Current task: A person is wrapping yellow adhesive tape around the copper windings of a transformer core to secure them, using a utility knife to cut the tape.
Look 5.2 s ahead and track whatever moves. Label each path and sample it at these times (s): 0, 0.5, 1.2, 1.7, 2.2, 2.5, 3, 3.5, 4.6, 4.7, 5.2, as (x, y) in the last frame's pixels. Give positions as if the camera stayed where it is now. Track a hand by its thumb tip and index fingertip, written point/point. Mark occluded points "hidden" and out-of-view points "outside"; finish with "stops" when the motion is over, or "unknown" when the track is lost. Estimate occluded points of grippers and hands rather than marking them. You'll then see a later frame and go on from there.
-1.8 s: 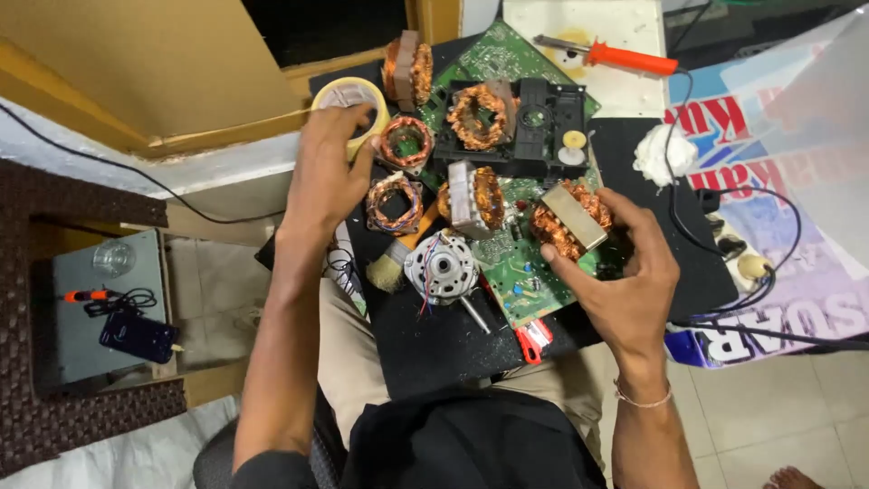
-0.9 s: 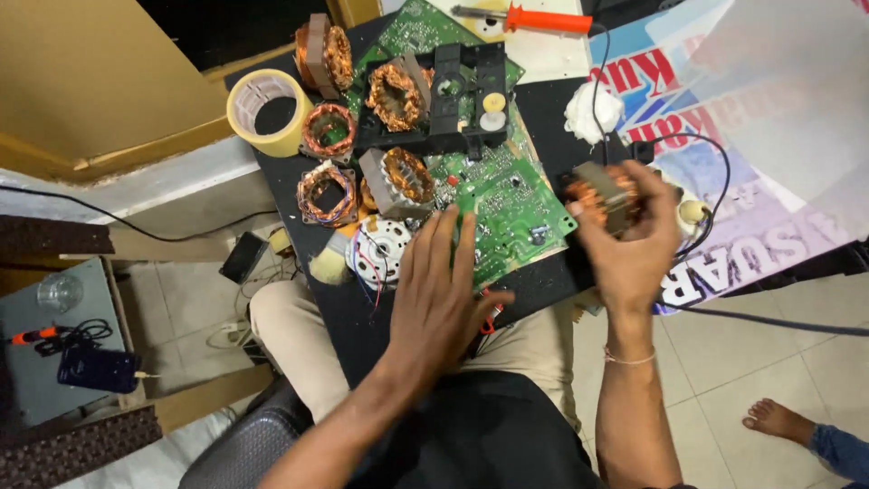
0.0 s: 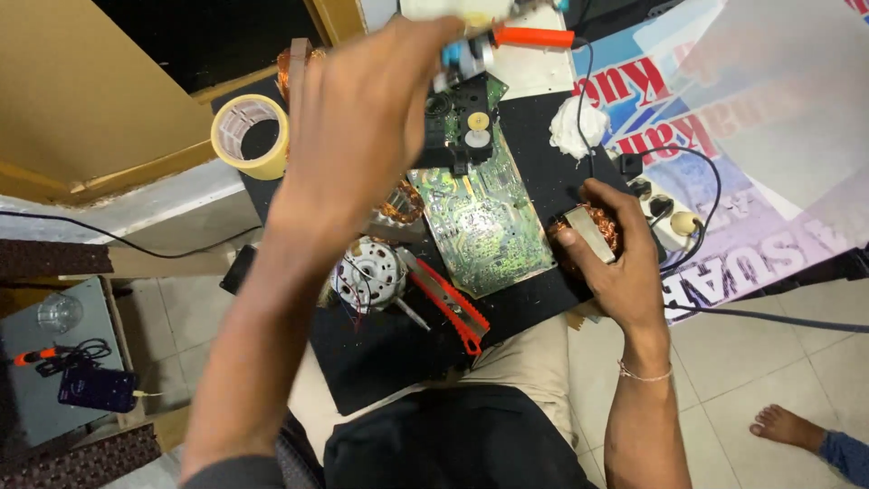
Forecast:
dark steel core with thick copper windings: (587, 235) (589, 238) (585, 239) (583, 237) (575, 247) (562, 243) (618, 238) (564, 229) (478, 272) (476, 273) (480, 285)
silver square core with orange copper windings: (399, 206) (399, 206) (399, 206) (399, 206) (393, 206) (406, 205) (462, 254) (494, 245) hidden hidden hidden
small green circuit board with blue capacitors: (468, 30) (394, 48) (413, 49) (430, 50) (411, 81) hidden hidden hidden hidden hidden hidden
left hand: (415, 58)/(453, 27) (443, 27)/(448, 67) (407, 37)/(419, 53) (420, 83)/(412, 59) (412, 237)/(356, 180) (446, 227)/(368, 165) (501, 298)/(446, 212) (519, 281)/(455, 214) (467, 292)/(447, 225) (466, 294)/(446, 227) (464, 307)/(455, 236)
right hand: (564, 230)/(587, 183) (562, 235)/(582, 189) (550, 240)/(580, 187) (554, 245)/(586, 190) (458, 263)/(486, 198) (535, 243)/(583, 193) (627, 229)/(643, 199) (546, 232)/(593, 186) (494, 305)/(474, 224) (490, 306)/(478, 224) (475, 316)/(481, 239)

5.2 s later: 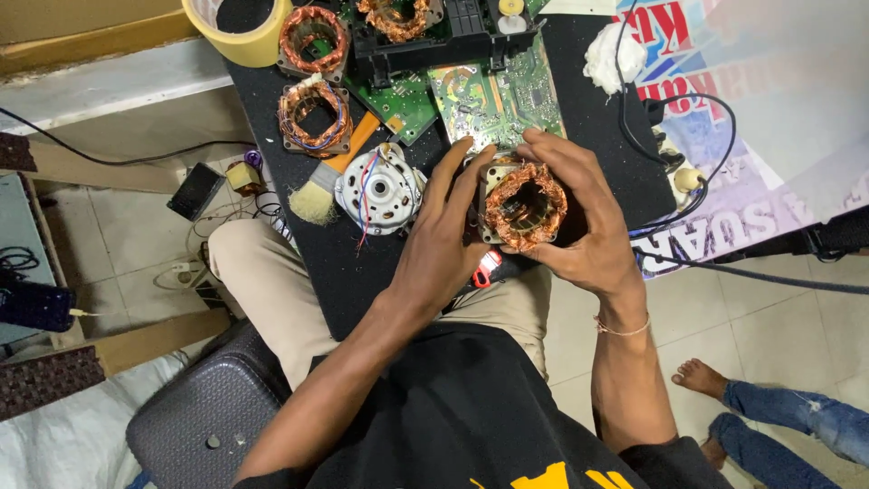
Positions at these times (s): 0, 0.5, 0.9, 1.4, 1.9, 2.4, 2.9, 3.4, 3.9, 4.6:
yellow tape roll: (239, 19) (239, 19) (239, 19) (239, 19) (239, 19) (239, 19) (239, 19) (239, 19) (246, 2) (206, 161)
dark steel core with thick copper windings: (524, 205) (536, 206) (626, 180) (543, 219) hidden hidden hidden hidden (490, 197) (483, 214)
silver square core with orange copper windings: hidden (483, 207) (508, 177) (535, 170) (518, 180) (533, 207) (534, 215) (532, 216) (534, 206) (550, 203)
left hand: (480, 236)/(492, 152) (472, 226)/(491, 142) (531, 217)/(482, 143) (559, 215)/(507, 119) (530, 223)/(507, 132) (523, 248)/(547, 153) (526, 252)/(532, 167) (512, 296)/(506, 163) (271, 65)/outside (263, 204)/(239, 182)
right hand: (510, 240)/(534, 152) (496, 249)/(547, 157) (633, 218)/(639, 139) (536, 218)/(564, 141) (490, 232)/(526, 152) (510, 237)/(552, 137) (537, 244)/(544, 208) (524, 247)/(550, 201) (507, 225)/(546, 193) (496, 261)/(568, 199)

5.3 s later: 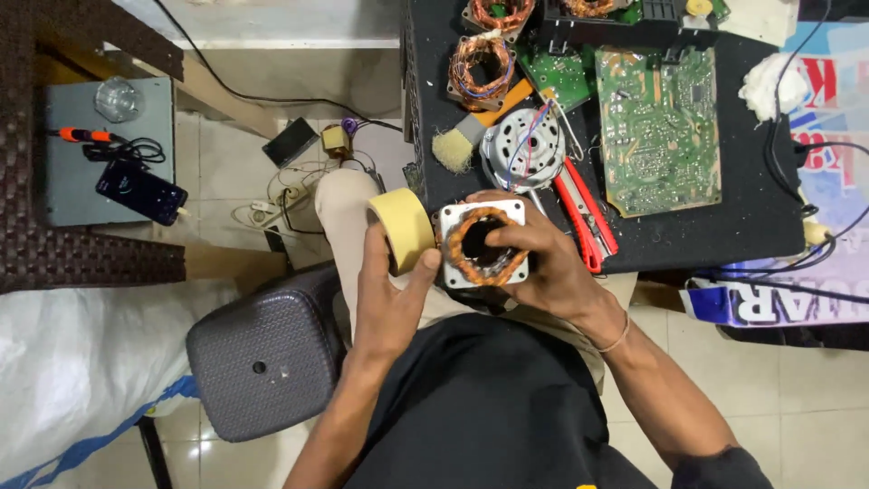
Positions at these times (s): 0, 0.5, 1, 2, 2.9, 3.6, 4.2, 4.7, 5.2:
yellow tape roll: (402, 231) (422, 208) (427, 221) (425, 220) (385, 219) (535, 225) (749, 184) (723, 195) (715, 185)
silver square core with orange copper windings: (485, 244) (502, 215) (497, 223) (497, 213) stops
round white motor with shaft and wires: (523, 149) (523, 149) (534, 142) (572, 136) stops
left hand: (440, 248)/(416, 225) (457, 221)/(445, 207) (449, 252)/(433, 214) (456, 232)/(436, 220) (386, 227)/(388, 251) (427, 173)/(474, 212) (742, 301)/(687, 176) (727, 190)/(723, 180) (722, 210)/(694, 126)
right hand: (471, 272)/(489, 239) (485, 252)/(527, 161) (530, 199)/(557, 70) (503, 256)/(519, 169) (540, 277)/(562, 177) (568, 327)/(633, 164) (641, 240)/(768, 238) (621, 248)/(707, 233) (629, 234)/(711, 212)

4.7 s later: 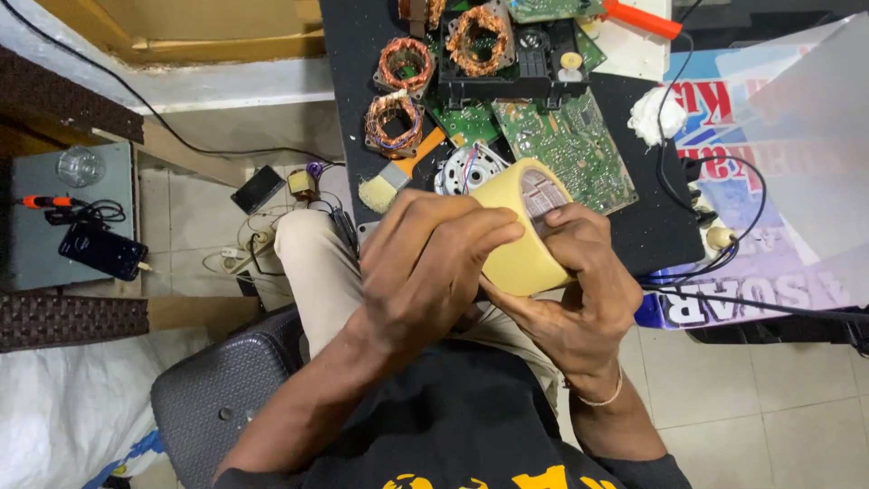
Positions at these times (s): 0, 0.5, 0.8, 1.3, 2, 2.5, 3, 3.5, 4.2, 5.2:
yellow tape roll: (523, 228) (524, 220) (520, 223) (515, 236) (503, 351) (546, 377) (503, 374) (443, 374) (428, 362) (404, 372)
left hand: (502, 228)/(508, 219) (520, 241)/(490, 177) (493, 205)/(485, 205) (469, 193)/(459, 197) (387, 265)/(389, 270) (302, 378)/(388, 321) (473, 428)/(450, 376) (476, 409)/(435, 395) (459, 399)/(443, 359) (449, 415)/(407, 427)
right hand: (480, 275)/(542, 256) (487, 262)/(545, 238) (477, 266)/(539, 236) (479, 275)/(540, 245) (498, 388)/(525, 354) (583, 426)/(550, 316) (540, 388)/(515, 362) (465, 390)/(457, 329) (441, 313)/(445, 306) (414, 220)/(430, 213)

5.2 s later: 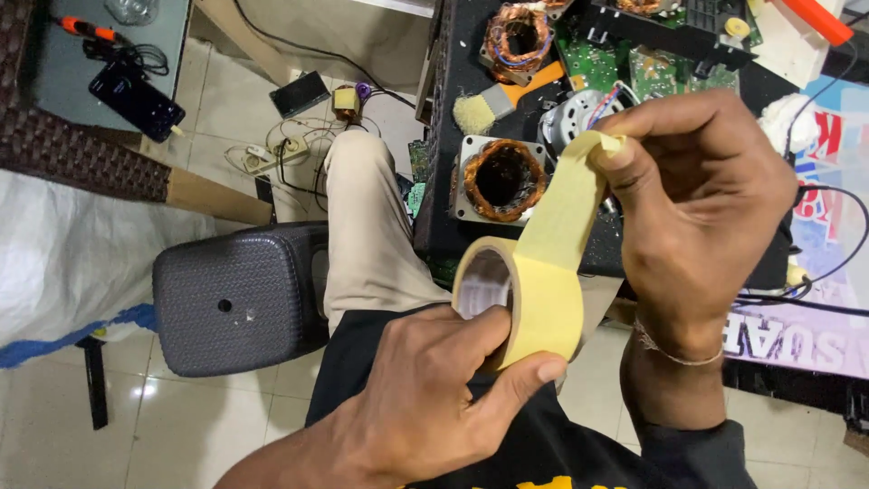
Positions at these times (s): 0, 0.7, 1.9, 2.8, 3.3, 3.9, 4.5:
yellow tape roll: (517, 302) (515, 287) (499, 277) (496, 276) (495, 275) (489, 272) (480, 269)
left hand: (550, 362)/(491, 362) (543, 338)/(476, 354) (513, 302)/(476, 318) (513, 302)/(489, 309) (515, 303)/(486, 309) (514, 304)/(497, 306) (493, 262)/(490, 289)
right hand: (601, 124)/(615, 124) (563, 27)/(574, 42) (491, 118)/(501, 119) (504, 90)/(477, 73) (491, 129)/(469, 98) (478, 144)/(443, 137) (512, 194)/(489, 121)

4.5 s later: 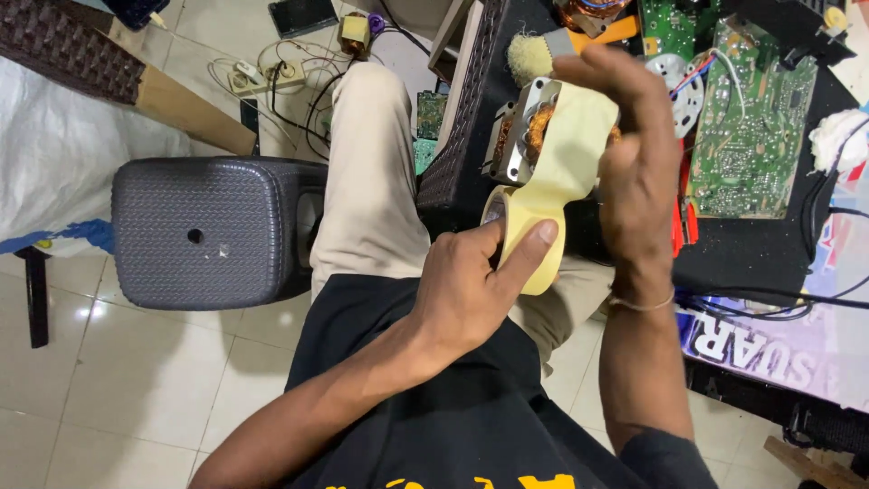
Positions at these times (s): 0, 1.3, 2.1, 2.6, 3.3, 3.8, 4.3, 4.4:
yellow tape roll: (523, 240) (529, 256) (534, 255) (531, 258) (513, 256) stops
left hand: (547, 234)/(524, 265) (560, 288)/(542, 267) (556, 297)/(546, 263) (551, 315)/(536, 286) (540, 310)/(533, 278) (534, 314)/(530, 285) (527, 311)/(529, 281) (525, 307)/(529, 281)
right hand: (624, 152)/(590, 59) (578, 227)/(573, 79) (534, 169)/(552, 81) (571, 203)/(585, 83) (522, 201)/(592, 82) (516, 191)/(603, 89) (532, 200)/(604, 99) (559, 203)/(608, 93)

